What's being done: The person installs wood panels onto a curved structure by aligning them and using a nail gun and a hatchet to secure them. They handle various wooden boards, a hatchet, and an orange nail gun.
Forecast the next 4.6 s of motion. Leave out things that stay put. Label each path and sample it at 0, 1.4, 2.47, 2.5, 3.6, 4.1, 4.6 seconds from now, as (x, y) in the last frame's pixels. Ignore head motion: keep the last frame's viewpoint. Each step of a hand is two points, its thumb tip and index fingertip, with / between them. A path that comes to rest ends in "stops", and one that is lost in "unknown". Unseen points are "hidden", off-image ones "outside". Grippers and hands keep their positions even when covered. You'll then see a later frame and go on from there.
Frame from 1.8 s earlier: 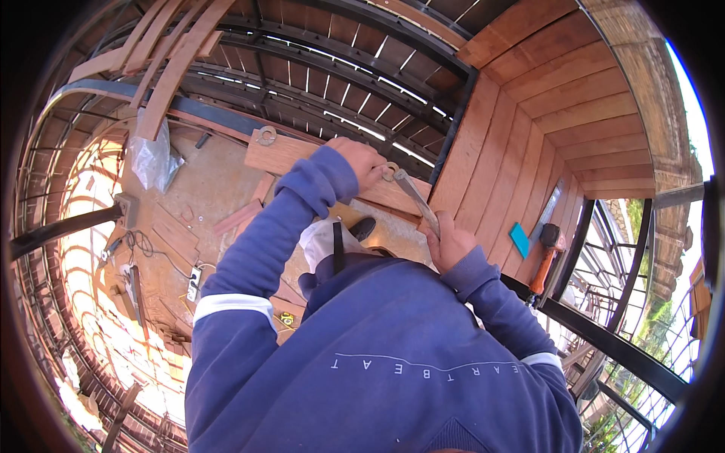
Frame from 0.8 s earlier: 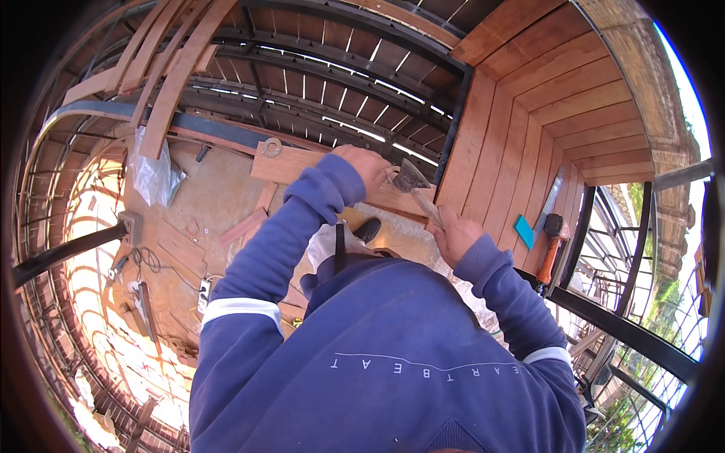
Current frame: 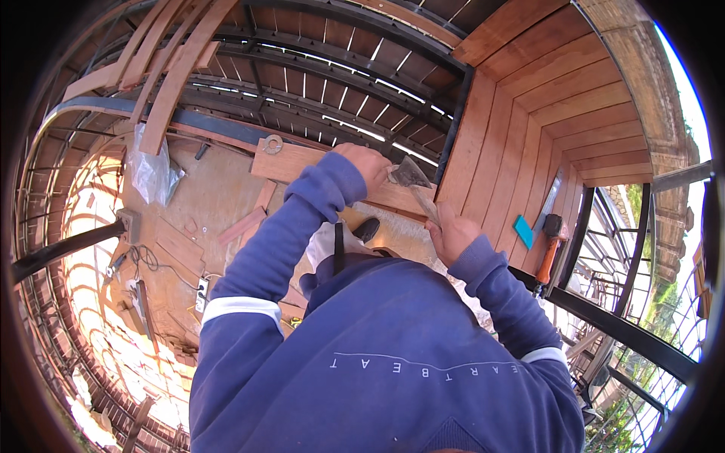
wooden board with metal rings: (342, 180) (345, 179) (345, 179) (345, 179) (347, 178) (302, 196) (311, 199)
hatchet with wooden handle: (426, 205) (413, 237) (418, 213) (417, 215) (451, 223) (421, 213) (389, 201)
left hand: (386, 172)/(381, 170) (389, 171)/(394, 165) (390, 170)/(395, 165) (389, 170)/(395, 165) (353, 196)/(375, 160) (315, 184)/(324, 185) (318, 179)/(320, 188)
right hand: (430, 226)/(442, 217) (425, 244)/(426, 229) (420, 234)/(429, 220) (419, 234)/(429, 220) (439, 237)/(443, 234) (414, 229)/(422, 211) (388, 221)/(396, 202)

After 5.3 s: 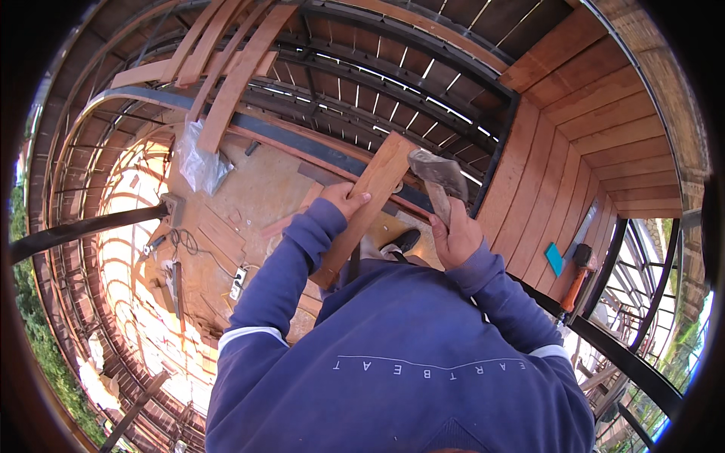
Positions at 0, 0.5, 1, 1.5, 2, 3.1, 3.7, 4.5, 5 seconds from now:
wooden board with metal rings: (362, 208) (366, 207) (349, 200) (360, 174) (353, 170) (450, 132) (548, 117) (581, 88) (580, 83)
hatchet with wooden handle: (441, 204) (428, 207) (439, 222) (469, 242) (491, 258) (530, 208) (558, 179) stops
dark reddish wood panel: (546, 50) (546, 50) (546, 50) (546, 50) (546, 50) (546, 50) (546, 50) (558, 56) (542, 70)
left hand: (366, 195)/(361, 196) (371, 195)/(360, 196) (348, 195)/(342, 197) (363, 172)/(355, 165) (366, 144)/(367, 184) (463, 118)/(485, 135) (557, 97)/(567, 107) (587, 35)/(607, 22) (520, 84)/(517, 77)
right hand: (433, 218)/(446, 203) (431, 223)/(441, 212) (432, 237)/(442, 225) (456, 251)/(474, 251) (478, 256)/(497, 247) (523, 202)/(535, 205) (526, 150)/(531, 145) (563, 93)/(566, 95) (558, 86)/(561, 90)

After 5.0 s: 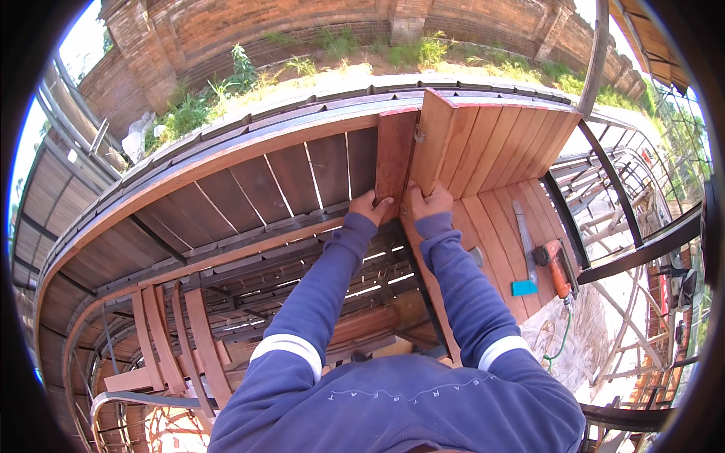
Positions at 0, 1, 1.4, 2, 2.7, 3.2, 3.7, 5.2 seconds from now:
dark reddish wood panel: (393, 159) (398, 157) (401, 156) (401, 159) (368, 159) (364, 159) (367, 158) (397, 162)
right hand: (415, 183)/(420, 181) (415, 185)/(419, 183) (415, 183)/(417, 179) (413, 187)/(417, 179) (435, 191)/(439, 176) (432, 220)/(434, 206) (432, 223)/(435, 208) (439, 223)/(442, 213)

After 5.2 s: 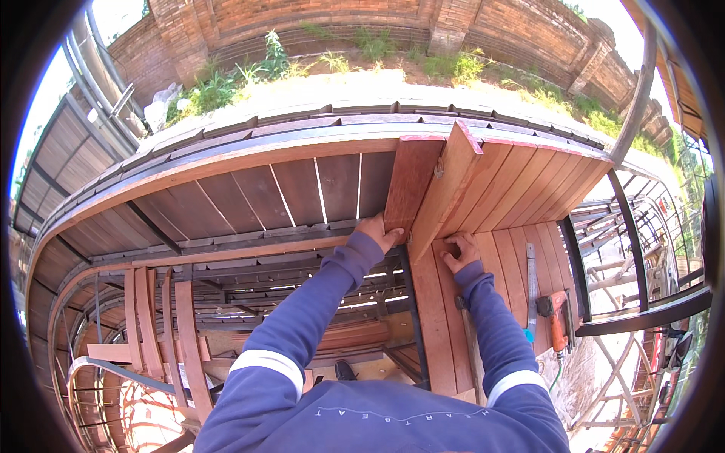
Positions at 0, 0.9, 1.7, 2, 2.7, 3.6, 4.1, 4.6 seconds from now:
wooden board with metal rings: (443, 190) (440, 185) (543, 302) (523, 296) (507, 364) (411, 403) (382, 444) (362, 439)
orange nail gun: (555, 317) (555, 317) (555, 317) (555, 317) (555, 317) (548, 297) (564, 295) (523, 387)
dark reddish wood panel: (410, 185) (392, 178) (382, 179) (386, 179) (394, 176) (399, 194) stops
left hand: (400, 230)/(387, 218) (397, 209)/(391, 195) (388, 201)/(379, 189) (390, 202)/(379, 192) (391, 198)/(375, 179) (392, 395)/(367, 369) (361, 435)/(374, 405) (356, 423)/(366, 403)
right hand: (445, 254)/(450, 244) (413, 227)/(430, 220) (469, 301)/(472, 300) (460, 304)/(464, 298) (462, 355)/(461, 347) (546, 323)/(558, 306) (561, 319)/(570, 305) (515, 418)/(514, 404)

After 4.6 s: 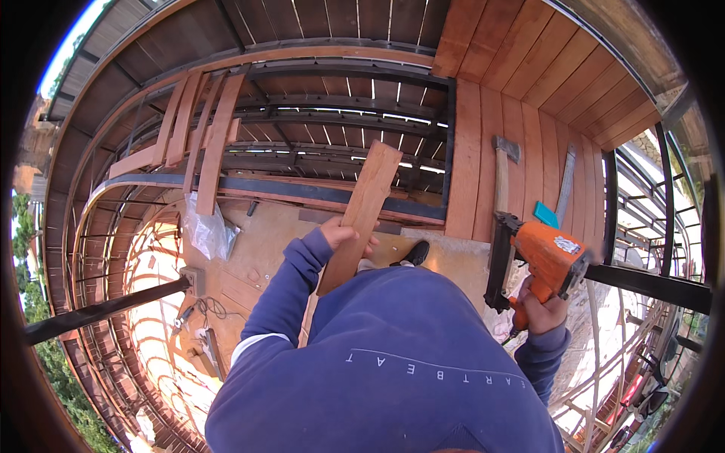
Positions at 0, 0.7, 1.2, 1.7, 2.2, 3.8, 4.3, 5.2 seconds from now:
wooden board with metal rings: (360, 217) (359, 221) (371, 216) (371, 215) (372, 215) (370, 225) (379, 213) (383, 217)
orange nail gun: (544, 258) (428, 234) (424, 207) (417, 197) (412, 194) (454, 229) (449, 219) (422, 210)
left hand: (356, 236)/(374, 224) (360, 230)/(369, 231) (373, 219)/(379, 222) (376, 218)/(382, 221) (376, 221)/(381, 225) (376, 247)/(359, 213) (375, 226)/(381, 229) (383, 225)/(389, 229)
right hand: (528, 292)/(531, 272) (431, 261)/(434, 249) (428, 239)/(438, 237) (427, 228)/(439, 224) (429, 225)/(433, 218) (456, 258)/(458, 250) (450, 251)/(451, 242) (433, 240)/(437, 229)

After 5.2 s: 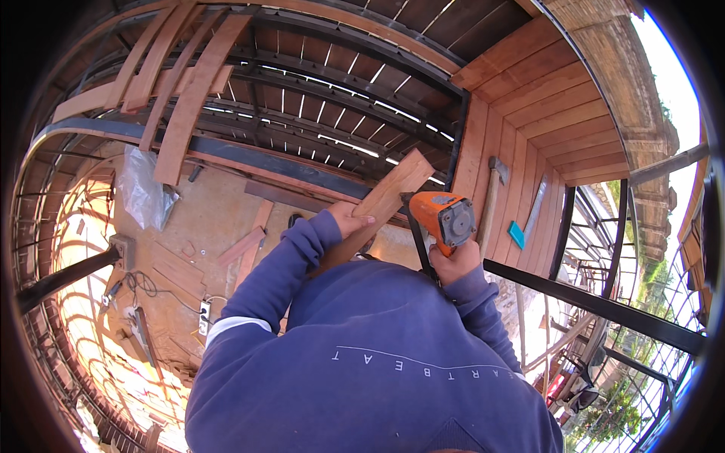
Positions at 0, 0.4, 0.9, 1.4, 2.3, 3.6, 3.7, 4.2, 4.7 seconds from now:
orange nail gun: (441, 220) (463, 225) (548, 251) (551, 230) (504, 228) (445, 201) (461, 204) (553, 222) (540, 224)
left hand: (373, 220)/(373, 224) (371, 218)/(373, 218) (367, 242)/(369, 198) (364, 237)/(365, 196) (373, 214)/(370, 214) (383, 217)/(380, 222) (381, 217)/(379, 222) (383, 243)/(374, 201) (370, 240)/(365, 198)
right hand: (435, 247)/(437, 236) (450, 251)/(453, 239) (536, 262)/(541, 257) (542, 246)/(554, 236) (493, 252)/(491, 245) (445, 232)/(448, 225) (456, 235)/(459, 227) (545, 246)/(558, 229) (530, 239)/(547, 229)

